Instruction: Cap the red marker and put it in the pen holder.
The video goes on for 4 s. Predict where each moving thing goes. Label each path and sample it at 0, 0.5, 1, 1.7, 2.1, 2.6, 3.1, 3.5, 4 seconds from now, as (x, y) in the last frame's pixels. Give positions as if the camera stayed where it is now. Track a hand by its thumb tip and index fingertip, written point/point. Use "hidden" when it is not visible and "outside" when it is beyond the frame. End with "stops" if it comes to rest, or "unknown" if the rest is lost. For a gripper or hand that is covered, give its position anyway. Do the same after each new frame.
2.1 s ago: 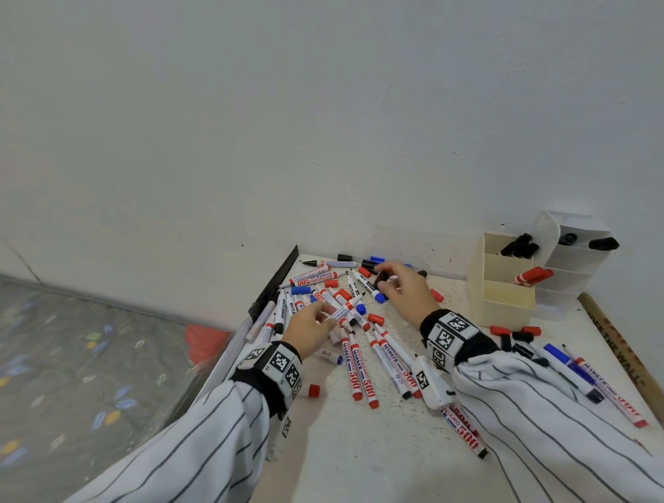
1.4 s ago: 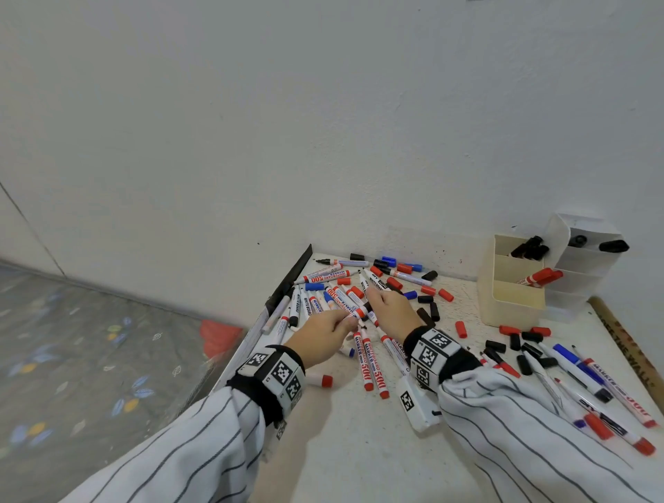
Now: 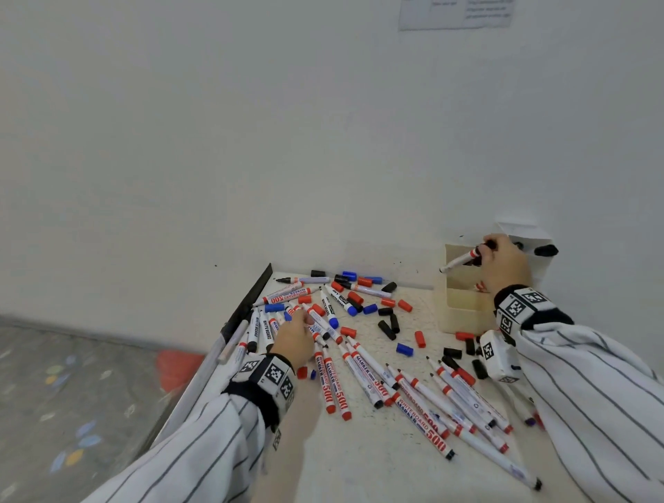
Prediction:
white marker with black tip: (463, 259) (483, 247) (467, 258) (463, 256) (463, 256) (463, 256) (463, 256) hidden hidden
red whiteboard marker: hidden (320, 319) (313, 317) (303, 319) (305, 324) (306, 327) (312, 323) (338, 330) (363, 347)
red marker cap: hidden hidden hidden hidden hidden hidden (353, 271) (357, 315) (388, 338)
black marker cap: (487, 247) (505, 231) (472, 250) (466, 245) hidden hidden hidden hidden hidden
left hand: (307, 327)/(312, 320) (322, 328)/(332, 310) (316, 325)/(312, 304) (305, 323)/(298, 307) (307, 327)/(303, 313) (308, 328)/(305, 316) (313, 328)/(313, 312) (335, 336)/(343, 315) (366, 353)/(370, 331)
right hand: (486, 243)/(485, 239) (506, 232)/(503, 225) (482, 250)/(473, 246) (367, 296)/(362, 287) (349, 303)/(350, 293) (346, 303)/(347, 291) (348, 271)/(349, 262) (359, 318)/(355, 307) (385, 334)/(383, 329)

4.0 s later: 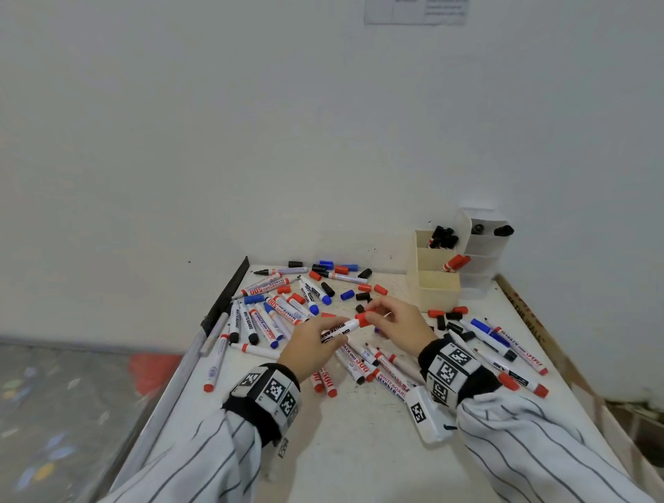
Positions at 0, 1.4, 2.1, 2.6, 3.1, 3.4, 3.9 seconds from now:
red whiteboard marker: (343, 328) (344, 332) (350, 333) (349, 325) (361, 334) (362, 332) (367, 332)
red marker cap: (366, 317) (369, 320) (372, 320) (378, 318) (384, 316) hidden hidden
left hand: (347, 333)/(349, 313) (349, 337)/(349, 316) (355, 337)/(354, 319) (350, 326)/(350, 306) (364, 328)/(364, 342) (368, 329)/(363, 336) (375, 328)/(366, 342)
right hand: (363, 314)/(362, 309) (372, 316)/(365, 311) (368, 303)/(369, 310) (366, 301)/(365, 316) (365, 307)/(376, 328) (376, 312)/(378, 330) (380, 313)/(381, 332)

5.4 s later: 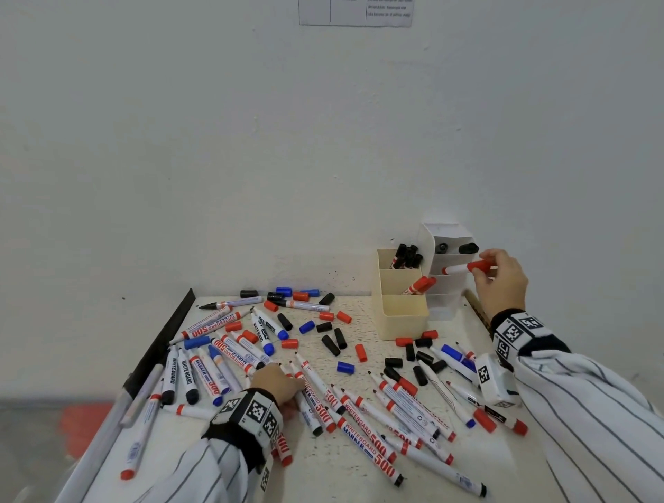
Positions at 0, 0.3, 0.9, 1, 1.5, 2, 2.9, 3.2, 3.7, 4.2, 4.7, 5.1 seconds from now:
red whiteboard marker: (463, 269) (461, 266) (459, 280) (454, 287) (445, 290) stops
red marker cap: (479, 267) (478, 262) (477, 277) (466, 284) (451, 288) stops
white marker with black end: (306, 410) (306, 410) (295, 386) (297, 377) (298, 373) (275, 366) (251, 386) (257, 385) (253, 381) (281, 356) (312, 366) (343, 365)
black marker cap: hidden hidden hidden hidden hidden hidden hidden hidden (323, 331) (311, 325) (329, 354) (362, 353)
blue marker cap: (345, 367) (345, 367) (345, 367) (345, 367) (345, 367) (345, 367) (328, 349) (325, 369) stops
left hand: (303, 384)/(294, 391) (304, 384)/(292, 389) (295, 354)/(289, 364) (297, 351)/(292, 358) (296, 353)/(294, 354) (281, 350)/(283, 353) (254, 366)/(247, 366) (260, 360)/(253, 359) (256, 357)/(250, 356) (278, 361)/(281, 351) (306, 365)/(312, 352) (339, 370)/(341, 364)
right hand: (478, 266)/(480, 257) (476, 262)/(479, 255) (474, 278)/(478, 273) (463, 286)/(465, 282) (460, 297)/(456, 292) (383, 312)/(377, 313) (327, 358)/(320, 345) (325, 344)/(318, 333) (313, 337)/(315, 329) (307, 330)/(300, 324) (325, 347)/(322, 351) (357, 330)/(368, 363)

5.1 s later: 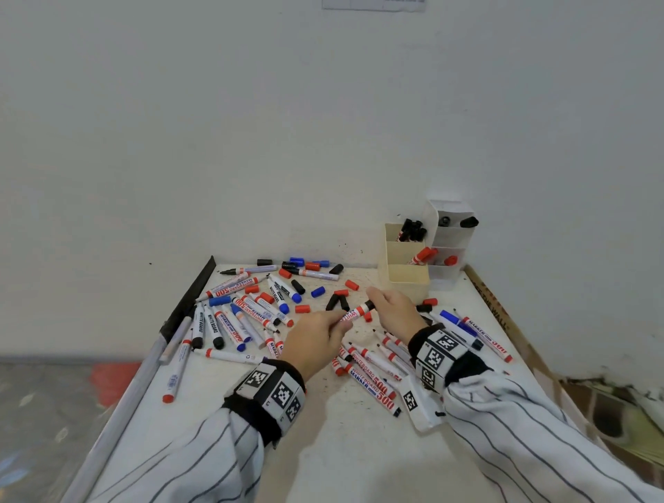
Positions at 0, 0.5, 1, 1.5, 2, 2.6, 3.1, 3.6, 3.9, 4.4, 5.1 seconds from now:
white marker with black end: (354, 313) (379, 322) (425, 246) (413, 227) (404, 230) hidden hidden hidden hidden hidden hidden
white 500 marker with black end: (372, 389) (372, 389) (372, 389) (372, 389) (344, 349) (320, 330) (313, 330) (314, 331) (334, 311) (354, 322) (379, 328)
black marker cap: (370, 304) (390, 312) (445, 236) (430, 215) (415, 218) (400, 231) hidden hidden hidden hidden hidden
black marker cap: (396, 323) (396, 323) (396, 323) (396, 323) (396, 323) (396, 323) (396, 323) (399, 308) (381, 295) (373, 309) (398, 311)
left hand: (350, 317)/(352, 314) (379, 323)/(382, 337) (366, 363)/(355, 379) (368, 366)/(358, 373) (342, 326)/(334, 336) (316, 307)/(311, 314) (311, 300)/(309, 307) (321, 307)/(322, 304) (332, 312)/(335, 305) (360, 329)/(360, 312) (382, 316)/(389, 334)
right hand: (367, 285)/(376, 311) (385, 296)/(392, 317) (441, 237)/(440, 231) (430, 216)/(429, 209) (413, 219)/(411, 213) (402, 228)/(399, 226) (396, 315)/(384, 310) (400, 310)/(393, 304) (380, 297)/(372, 292) (372, 303)/(369, 305) (395, 293)/(400, 316)

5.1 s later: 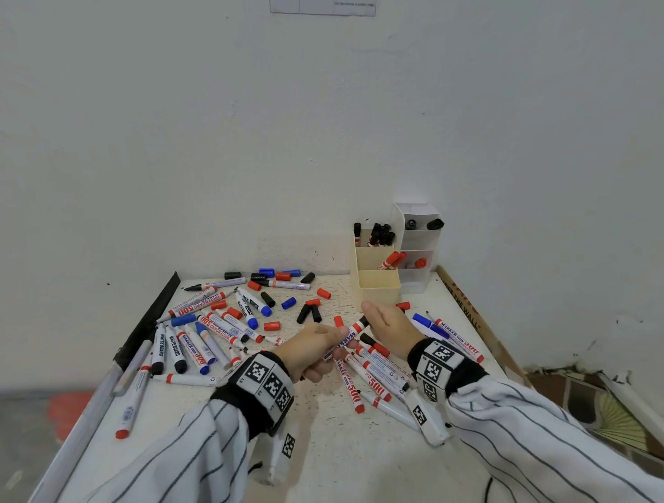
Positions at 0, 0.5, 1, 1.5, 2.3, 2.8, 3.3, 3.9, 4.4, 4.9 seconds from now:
white 500 marker with black end: (345, 340) (356, 318) (391, 280) (399, 281) (405, 257) (375, 226) (365, 238) stops
white marker with black tip: (381, 367) (381, 367) (381, 367) (381, 367) (381, 367) (334, 290) (298, 299) (310, 303) (309, 327) (318, 338)
black marker cap: (365, 320) (372, 305) (416, 265) (424, 265) (428, 245) (388, 219) (366, 234) stops
black marker cap: hidden hidden hidden hidden hidden hidden hidden hidden (391, 333) (390, 312)
left hand: (348, 327)/(357, 346) (342, 321)/(345, 340) (357, 367)/(345, 358) (367, 357)/(367, 344) (363, 346)/(369, 340) (324, 299)/(327, 291) (301, 285)/(295, 272) (313, 315)/(316, 293) (309, 332)/(311, 314) (316, 344)/(320, 326)
right hand: (361, 302)/(367, 326) (366, 290)/(375, 309) (412, 262)/(410, 261) (419, 264)/(416, 261) (425, 245)/(424, 239) (387, 219)/(384, 210) (372, 236)/(365, 229) (382, 313)/(380, 310) (390, 334)/(387, 329) (388, 315)/(385, 311)

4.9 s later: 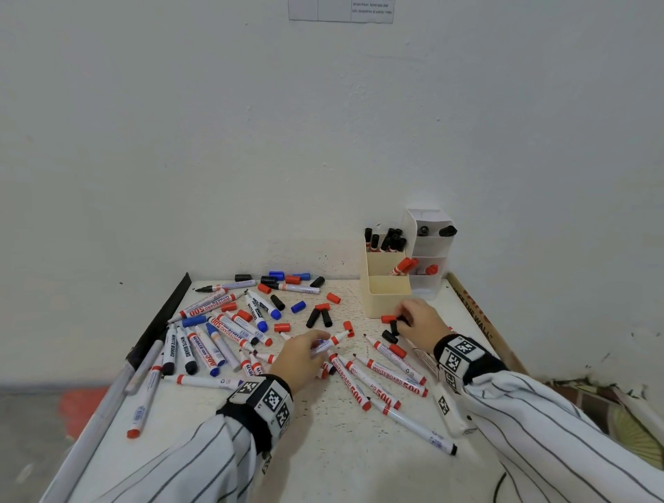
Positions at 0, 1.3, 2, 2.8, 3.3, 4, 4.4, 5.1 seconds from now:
white marker with black tip: (329, 343) (377, 352) (428, 328) (395, 235) (376, 238) hidden hidden hidden
white marker with black end: (418, 428) (418, 428) (418, 428) (333, 311) (291, 308) (298, 315) (278, 345) (289, 349)
black marker cap: (402, 319) (391, 340) (456, 305) (419, 228) (385, 230) hidden hidden hidden
black marker cap: hidden hidden hidden hidden hidden hidden (381, 333) (310, 326)
left hand: (326, 349)/(330, 331) (374, 351)/(378, 366) (389, 405)/(391, 396) (317, 286)/(311, 285) (285, 275)/(284, 274) (303, 318)/(301, 298) (286, 338)/(285, 320) (292, 355)/(296, 336)
right hand: (399, 321)/(396, 318) (390, 318)/(393, 345) (454, 288)/(460, 306) (418, 227)/(417, 220) (388, 222)/(387, 219) (387, 325)/(376, 322) (381, 330)/(381, 325) (312, 330)/(303, 320)

